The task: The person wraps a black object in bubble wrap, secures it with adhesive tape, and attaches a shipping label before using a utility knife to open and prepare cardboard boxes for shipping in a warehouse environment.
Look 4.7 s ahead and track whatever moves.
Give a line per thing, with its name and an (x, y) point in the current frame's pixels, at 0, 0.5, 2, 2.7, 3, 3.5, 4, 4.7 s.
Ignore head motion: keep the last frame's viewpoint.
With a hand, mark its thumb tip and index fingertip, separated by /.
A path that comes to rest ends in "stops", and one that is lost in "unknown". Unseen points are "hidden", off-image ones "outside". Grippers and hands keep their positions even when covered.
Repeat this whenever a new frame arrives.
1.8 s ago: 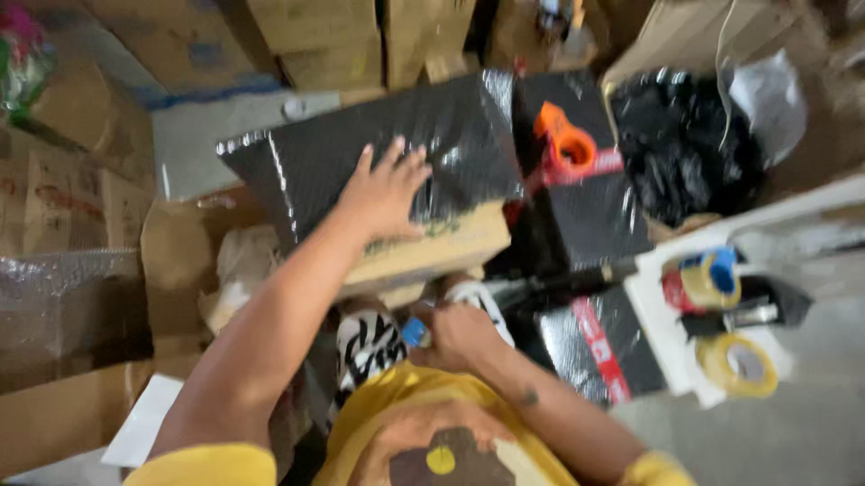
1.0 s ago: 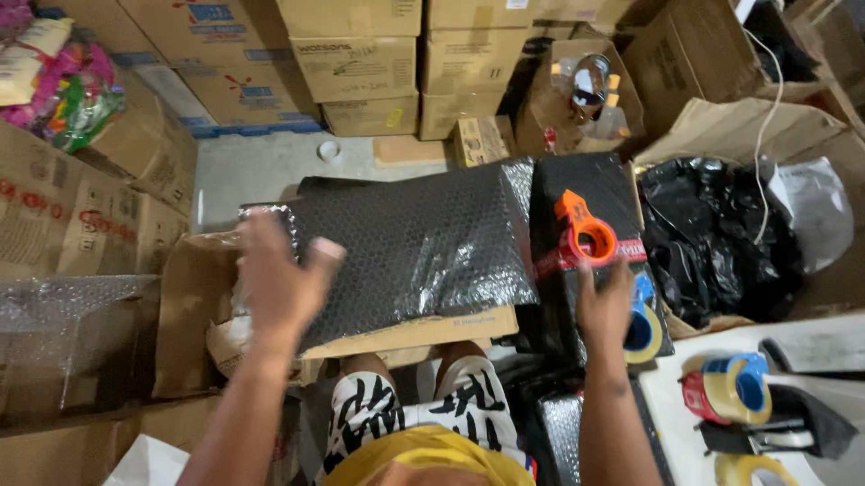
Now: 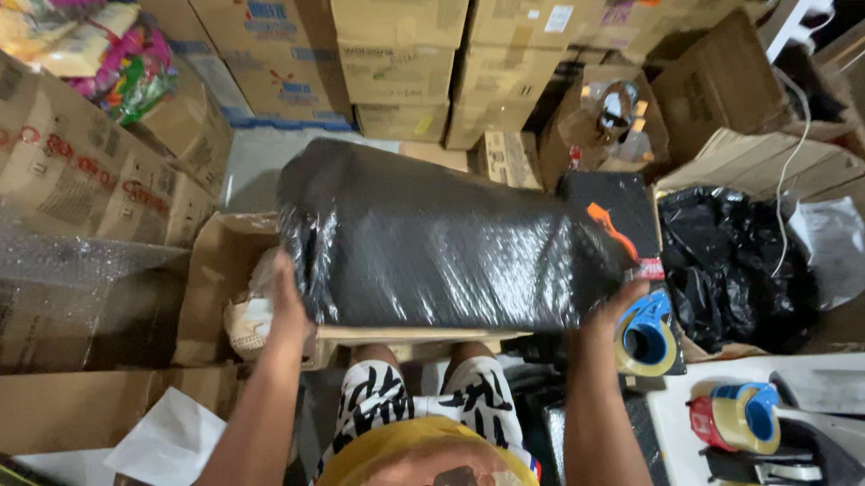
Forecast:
black bubble-wrapped package: (446, 246) (443, 246) (443, 263) (437, 311) (428, 293) (428, 273) (420, 265) (425, 262)
left hand: (288, 255)/(289, 241) (341, 174)/(320, 184) (342, 200)/(335, 208) (265, 358)/(283, 327) (313, 328)/(318, 311) (295, 318)/(286, 289) (309, 246)/(325, 235) (334, 248)/(349, 242)
right hand: (649, 285)/(604, 229) (564, 184)/(566, 191) (551, 198)/(563, 209) (616, 402)/(599, 362) (571, 352)/(569, 331) (584, 297)/(572, 283) (533, 287)/(526, 247) (529, 288)/(513, 261)

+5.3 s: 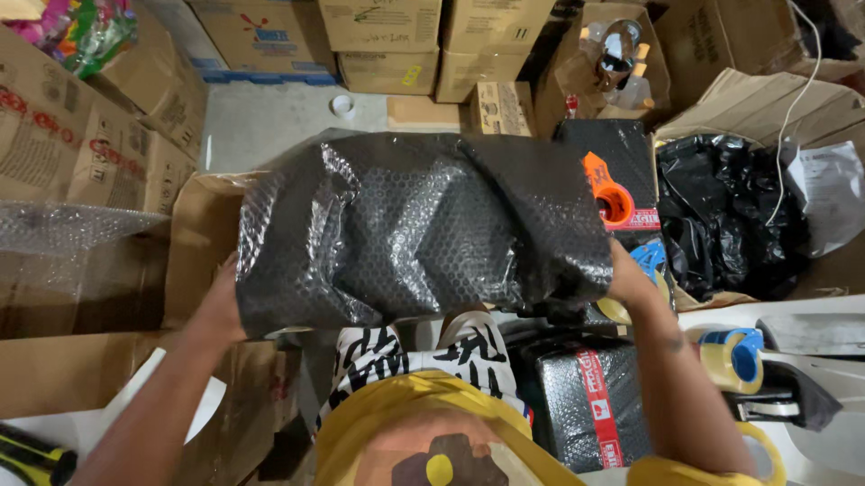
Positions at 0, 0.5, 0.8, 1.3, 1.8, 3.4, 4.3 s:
black bubble-wrapped package: (422, 232) (415, 222) (417, 223) (420, 216) (430, 222) (424, 171) (387, 193)
yellow and black utility knife: (34, 456) (34, 456) (34, 456) (34, 456) (34, 456) (34, 456) (326, 133)
left hand: (301, 299)/(300, 257) (263, 247)/(279, 235) (245, 235)/(251, 229) (250, 271)/(262, 261) (254, 200)/(266, 201) (281, 168)/(276, 163) (271, 189)/(256, 148)
right hand: (567, 294)/(562, 242) (585, 223)/(575, 211) (592, 233)/(577, 220) (599, 242)/(588, 239) (592, 158)/(580, 161) (51, 350)/(42, 321) (372, 156)/(348, 111)

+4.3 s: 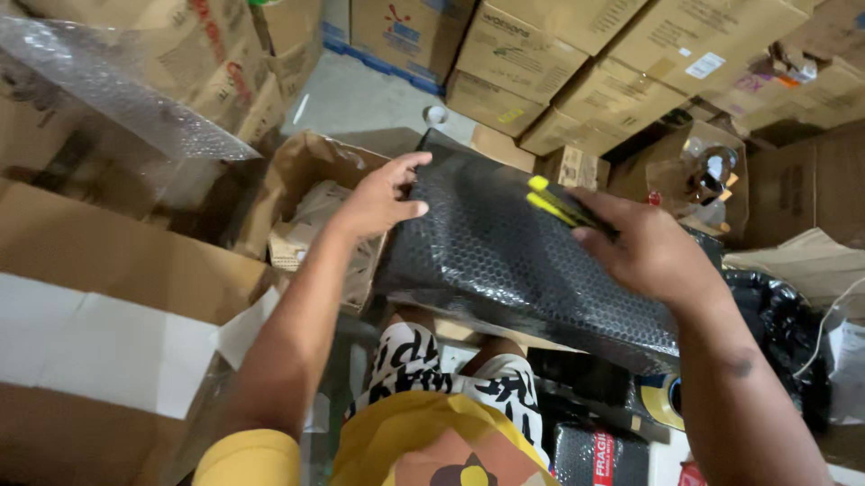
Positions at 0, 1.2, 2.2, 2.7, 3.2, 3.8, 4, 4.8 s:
black bubble-wrapped package: (527, 257) (545, 267) (554, 278) (566, 289) (551, 292) (560, 290) (578, 289) (584, 282)
yellow and black utility knife: (568, 209) (459, 194) (580, 252) (593, 244) (584, 273) (561, 263) (794, 381) (652, 277)
left hand: (425, 207)/(427, 165) (413, 213)/(431, 176) (474, 180)/(476, 162) (539, 240)/(485, 220) (519, 224)/(492, 230) (524, 223)/(497, 230) (522, 218)/(498, 222) (678, 214)/(692, 157)
right hand: (573, 236)/(571, 188) (500, 226)/(474, 186) (568, 267)/(576, 250) (577, 260)/(578, 251) (623, 309)/(610, 269) (609, 297)/(591, 267) (810, 413)/(788, 383) (631, 289)/(634, 281)

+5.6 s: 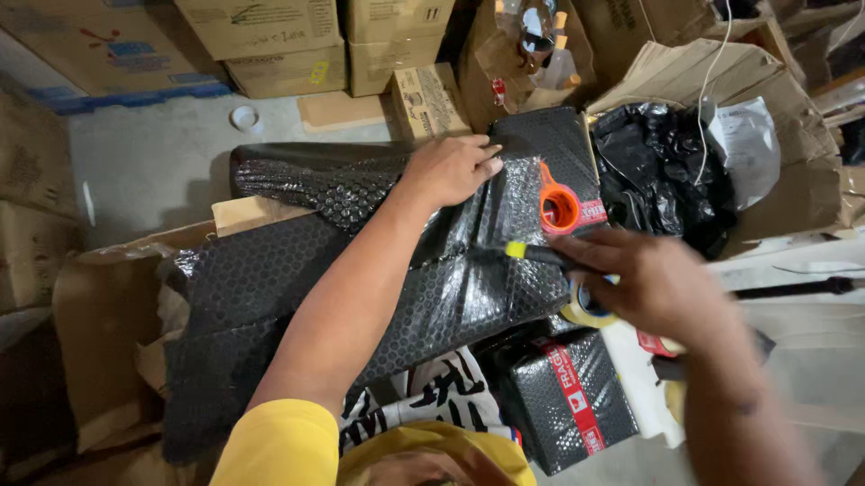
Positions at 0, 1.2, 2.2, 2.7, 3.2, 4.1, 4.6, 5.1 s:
black bubble-wrapped package: (378, 290) (377, 289) (364, 303) (361, 305) (363, 310) (366, 283) stops
yellow and black utility knife: (534, 252) (486, 234) (517, 167) (489, 164) (463, 195) (508, 227) (646, 264) (615, 208)
left hand: (494, 165)/(494, 150) (490, 155)/(476, 158) (493, 186)/(490, 151) (463, 137)/(442, 99) (372, 95)/(377, 100) (412, 121)/(403, 114) (403, 116)/(400, 111) (399, 114)/(397, 112)
right hand: (569, 280)/(547, 235) (467, 259)/(478, 236) (504, 194)/(521, 183) (475, 213)/(477, 183) (459, 240)/(464, 195) (514, 244)/(527, 235) (606, 275)/(630, 279) (597, 233)/(615, 224)

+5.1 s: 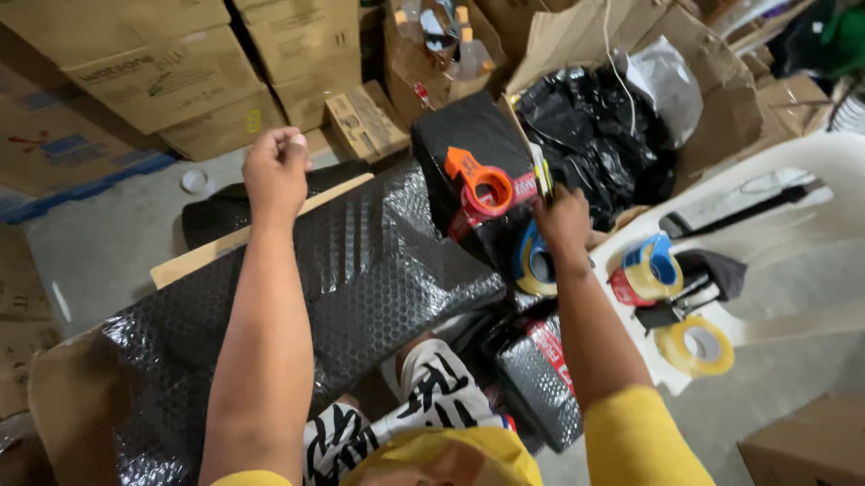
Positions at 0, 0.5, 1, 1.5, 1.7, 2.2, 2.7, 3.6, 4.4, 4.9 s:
black bubble-wrapped package: (318, 304) (318, 304) (310, 306) (290, 322) (294, 321) (296, 287) (276, 305) (276, 328) (278, 301) (274, 307)
blue tape dispenser with clear tape: (535, 259) (535, 259) (535, 259) (535, 259) (535, 259) (535, 259) (545, 255) (287, 293) (394, 363) (440, 381)
yellow and black utility knife: (543, 175) (513, 170) (504, 189) stops
left hand: (299, 137)/(299, 136) (305, 141)/(300, 136) (271, 99)/(267, 91) (341, 424)/(359, 444) (291, 387)/(314, 394) (235, 264)/(206, 250) (253, 297)/(234, 286) (210, 270)/(171, 225) (321, 283)/(297, 236) (334, 288)/(297, 234)
right hand: (534, 203)/(550, 190) (521, 169)/(528, 170) (337, 329)/(321, 294) (319, 321)/(281, 282) (316, 316)/(246, 236) (334, 444)/(343, 360) (507, 285)/(539, 257) (280, 299)/(287, 238) (389, 361)/(383, 292) (333, 359)/(362, 331)

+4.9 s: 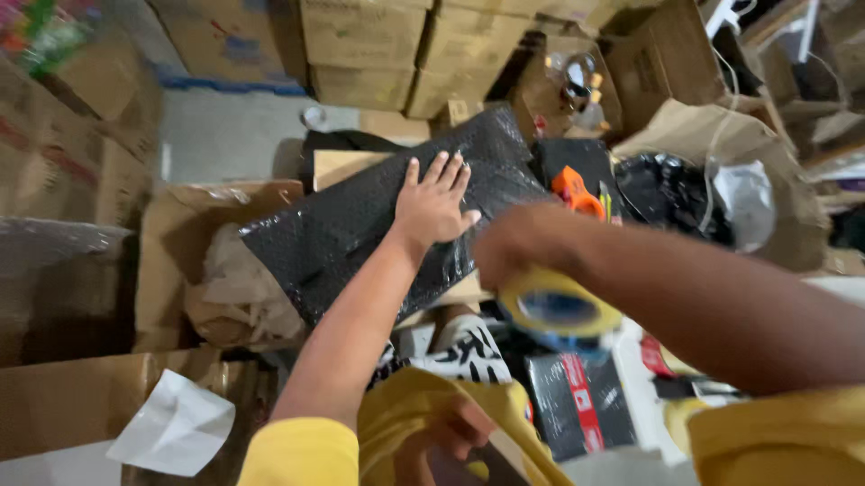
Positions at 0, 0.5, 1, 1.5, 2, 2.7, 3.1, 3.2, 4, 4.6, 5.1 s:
black bubble-wrapped package: (392, 223) (416, 224) (415, 224) (409, 212) (424, 228) (442, 224) (435, 207) (436, 211) (467, 213) (419, 135) (407, 138)
blue tape dispenser with clear tape: (557, 308) (547, 316) (479, 119) (535, 264) (512, 258) (534, 370) (493, 325) (492, 320) (551, 222) (484, 24) hidden
left hand: (480, 216)/(468, 164) (457, 189)/(430, 163) (392, 234)/(326, 187) (452, 202)/(438, 226) (464, 174)/(459, 189) (432, 167)/(407, 112) (380, 145)/(335, 109) (309, 127)/(290, 120) (332, 197)/(331, 183) (497, 215)/(491, 131) (525, 179)/(534, 95)
right hand: (484, 255)/(502, 250) (517, 292)/(525, 272) (466, 159)/(475, 137) (541, 307)/(585, 258) (512, 329)/(562, 273) (537, 406)/(559, 361) (492, 363)/(526, 318) (492, 357)/(522, 308) (554, 231)/(572, 157) (462, 17)/outside unknown

